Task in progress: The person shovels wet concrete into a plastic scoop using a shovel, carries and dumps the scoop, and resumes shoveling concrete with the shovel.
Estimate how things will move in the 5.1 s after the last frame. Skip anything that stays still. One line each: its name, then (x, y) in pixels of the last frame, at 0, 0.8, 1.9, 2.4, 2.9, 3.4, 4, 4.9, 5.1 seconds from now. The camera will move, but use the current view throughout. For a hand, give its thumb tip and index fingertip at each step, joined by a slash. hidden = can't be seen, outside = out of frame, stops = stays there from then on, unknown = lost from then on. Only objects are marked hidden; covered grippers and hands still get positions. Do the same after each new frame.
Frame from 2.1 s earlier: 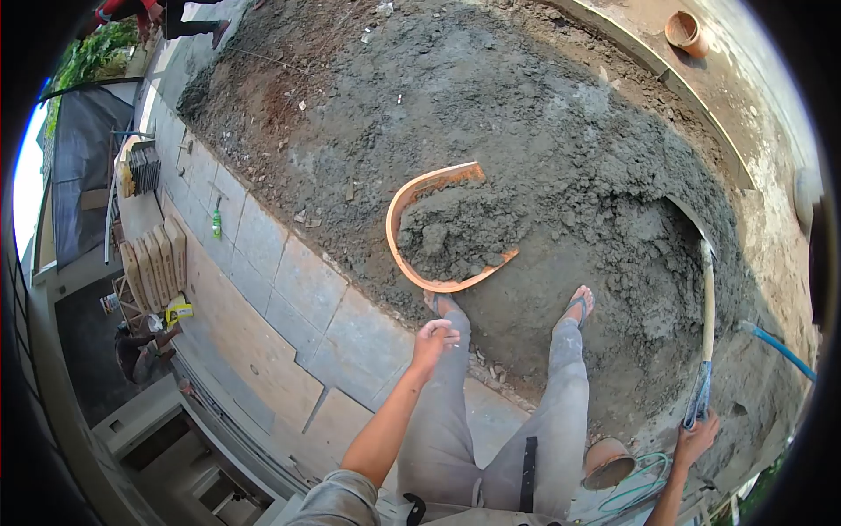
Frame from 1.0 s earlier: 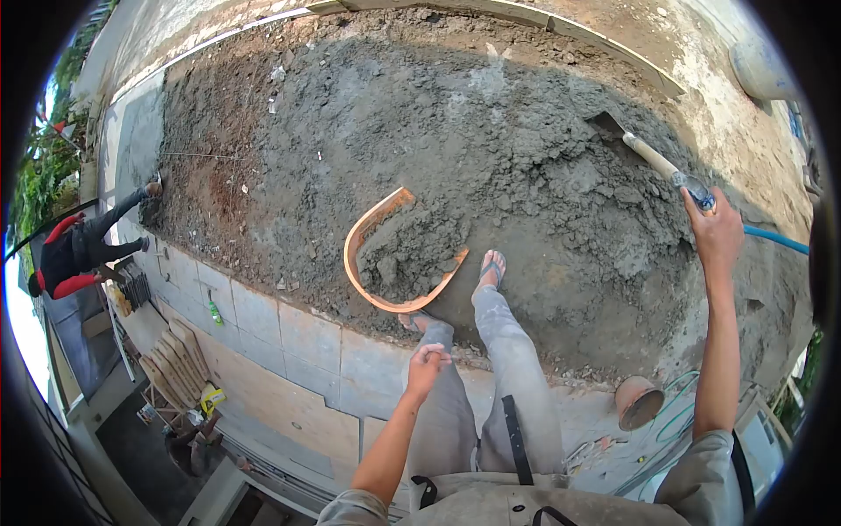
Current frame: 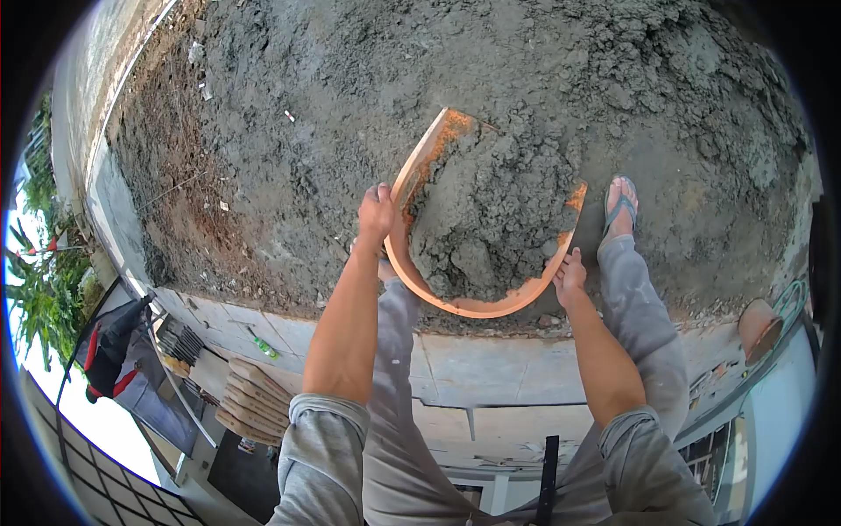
orange plastic scoop: (484, 217) (490, 229) hidden outside (107, 443) (92, 367) (126, 301) (151, 279) (123, 287)
left hand: (383, 181)/(377, 186) (411, 207)/(411, 213) outside (168, 520)/outside (128, 452)/(139, 459) (112, 385)/(117, 388) (140, 318)/(139, 317) (158, 298)/(157, 298) (127, 312)/(128, 308)

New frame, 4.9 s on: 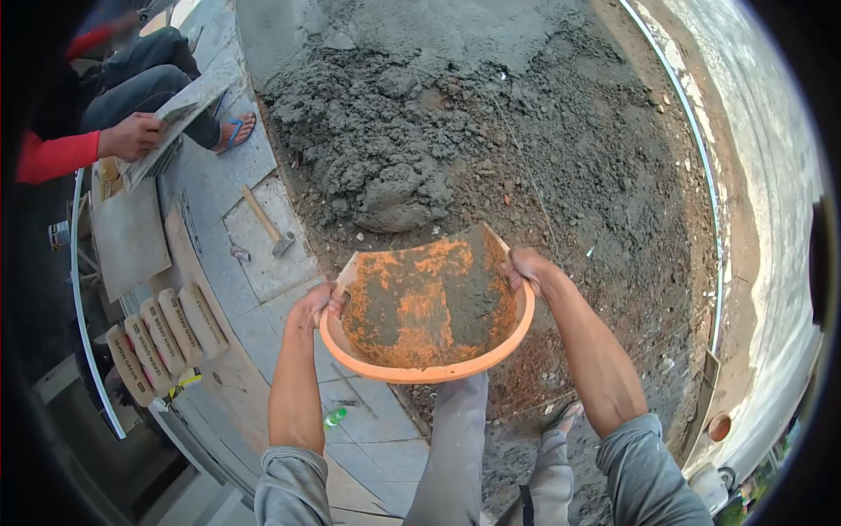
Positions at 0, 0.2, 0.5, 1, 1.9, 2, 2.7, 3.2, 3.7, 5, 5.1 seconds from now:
orange plastic scoop: (424, 306) (494, 364) (616, 449) (657, 502) outside outside (626, 486) (623, 451) (631, 462) stops
left hand: (336, 281)/(341, 289) (408, 411)/(416, 401) outside outside outside outside (643, 524)/(647, 519) (644, 479)/(648, 474) (628, 507)/(628, 504) outside outside
right hand: (513, 255)/(507, 264) (630, 358)/(625, 379) (708, 488)/(697, 503) unknown

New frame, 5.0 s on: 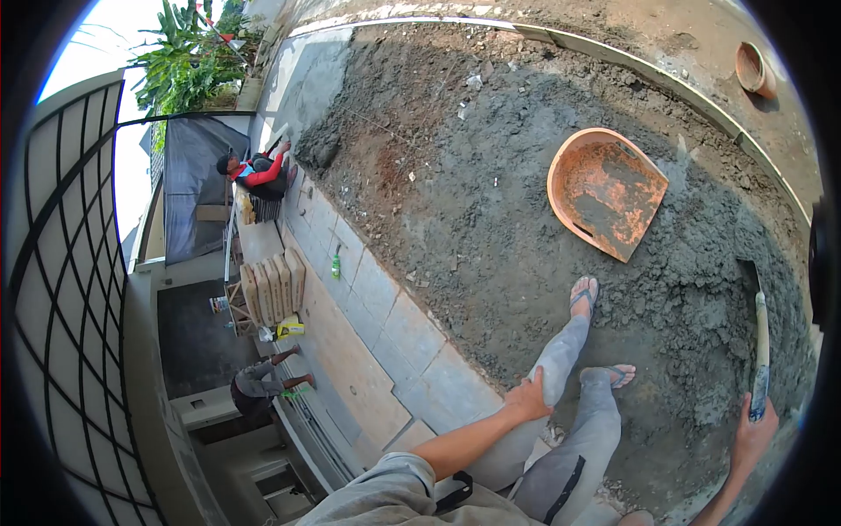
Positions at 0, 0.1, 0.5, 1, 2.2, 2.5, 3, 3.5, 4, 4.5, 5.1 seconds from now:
shovel with wooden shaft and blue grip: (762, 335) (763, 329) (768, 308) (770, 304) (749, 384) (717, 416) (652, 509) (668, 444) (668, 438) (636, 518) (655, 411)
left hand: (548, 403)/(534, 369) (551, 393)/(534, 359) (545, 381)/(530, 358) (545, 375)/(529, 354) (585, 409)/(564, 385) (620, 405)/(616, 390) (687, 493)/(682, 497) (695, 421)/(691, 424) (714, 422)/(708, 430) (666, 498)/(660, 500) (691, 383)/(688, 386)
right hand: (753, 391)/(755, 406) (757, 380)/(760, 394) (778, 352)/(792, 352) (791, 342)/(801, 344) (704, 468)/(708, 478) (643, 510)/(647, 510) outside outside (595, 522)/outside outside (634, 491)/(623, 492)

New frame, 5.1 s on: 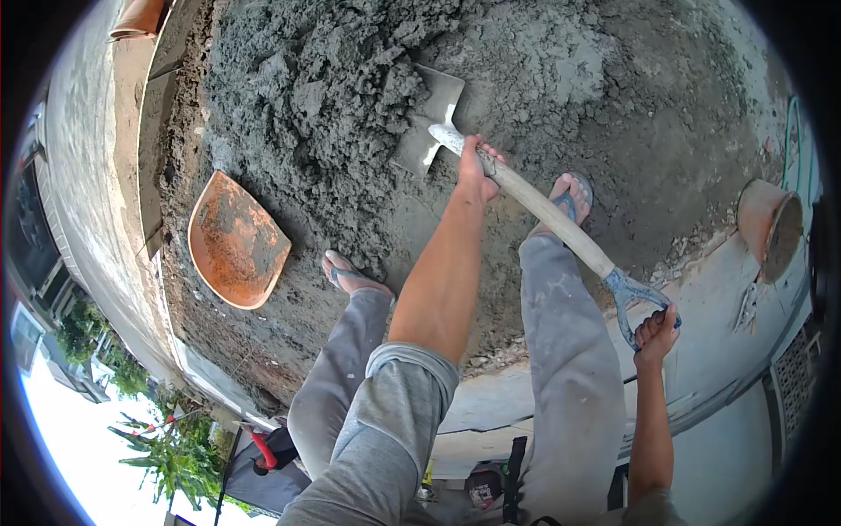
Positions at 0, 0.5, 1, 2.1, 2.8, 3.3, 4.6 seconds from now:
shovel with wooden shaft and blue grip: (536, 204) (528, 190) (529, 191) (595, 221) (543, 182) (528, 228) (723, 377)
left hand: (476, 131)/(479, 141) (323, 57)/(315, 57) (399, 40)/(381, 32) unknown
right hand: (674, 300)/(662, 323) (678, 284)/(668, 307) (684, 283)/(674, 309) (681, 301)/(669, 309) (683, 274)/(678, 297) (711, 330)/(693, 354) (737, 477)/(722, 488)

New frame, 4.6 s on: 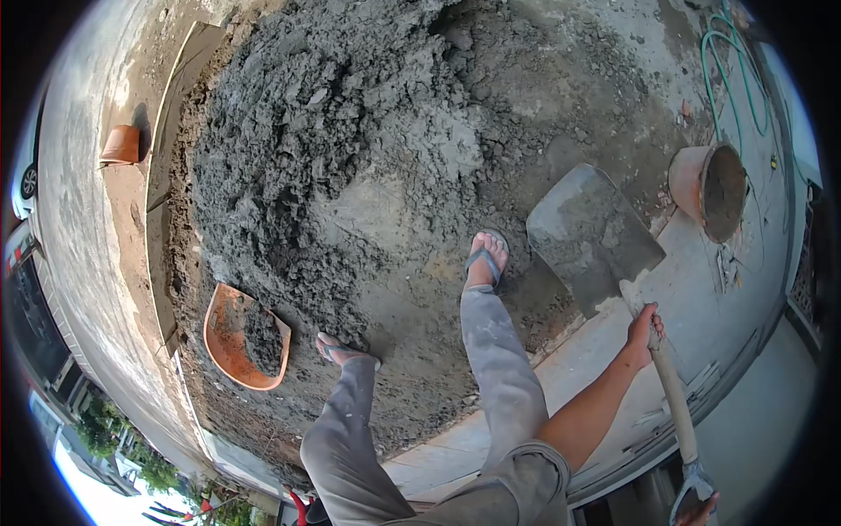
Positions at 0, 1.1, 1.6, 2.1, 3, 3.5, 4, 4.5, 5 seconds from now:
shovel with wooden shaft and blue grip: (660, 358) (428, 311) (300, 403) (544, 340) (431, 276) (357, 332) (296, 400) (559, 339) (452, 241)
left hand: (650, 292)/(647, 301) (351, 293)/(357, 304) (224, 388)/(229, 389) (485, 296)/(489, 309) (364, 260)/(368, 265) (274, 337)/(280, 343) (223, 404)/(229, 405) (508, 290)/(511, 302) (396, 203)/(400, 211)
right hand: (718, 441)/(705, 455) (606, 393)/(598, 402) (392, 492)/(395, 489) (701, 465)/(690, 480) (551, 291)/(556, 313) (494, 414)/(508, 410) (381, 489)/(390, 489) (692, 489)/(676, 493) (582, 316)/(573, 340)

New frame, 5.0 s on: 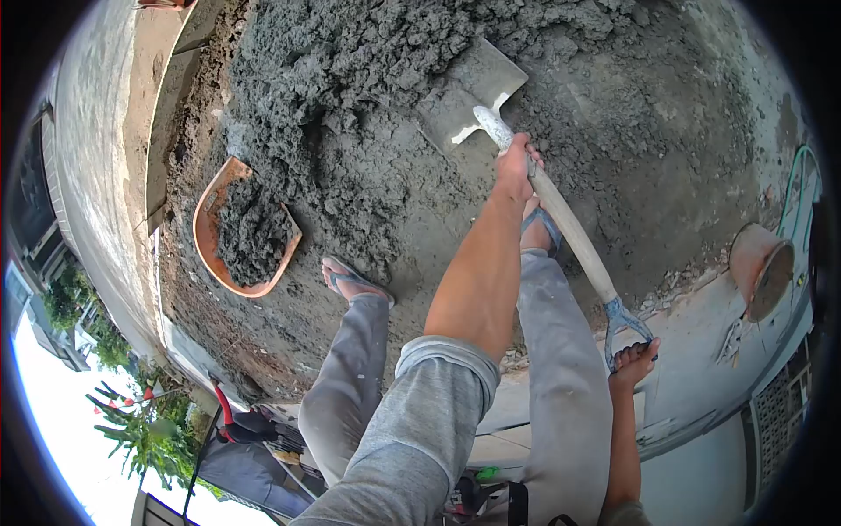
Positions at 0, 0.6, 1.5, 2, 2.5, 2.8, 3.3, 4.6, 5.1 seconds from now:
orange plastic scoop: (246, 229) (246, 229) (246, 229) (246, 229) (246, 229) (246, 229) (246, 229) (246, 234) (173, 292)
shovel with wooden shaft and blue grip: (549, 200) (430, 253) (156, 295) (184, 73) (202, 83) stops
left hand: (526, 131)/(528, 142) (271, 249)/(277, 264) (103, 489)/(110, 485) (270, 472)/(274, 466) (348, 520)/(351, 517) (308, 499)/(313, 494) (202, 460)/(205, 459) (205, 193)/(215, 204) (146, 289)/(158, 305)
right hand: (661, 338)/(642, 357) (576, 502)/(572, 488) outside unknown

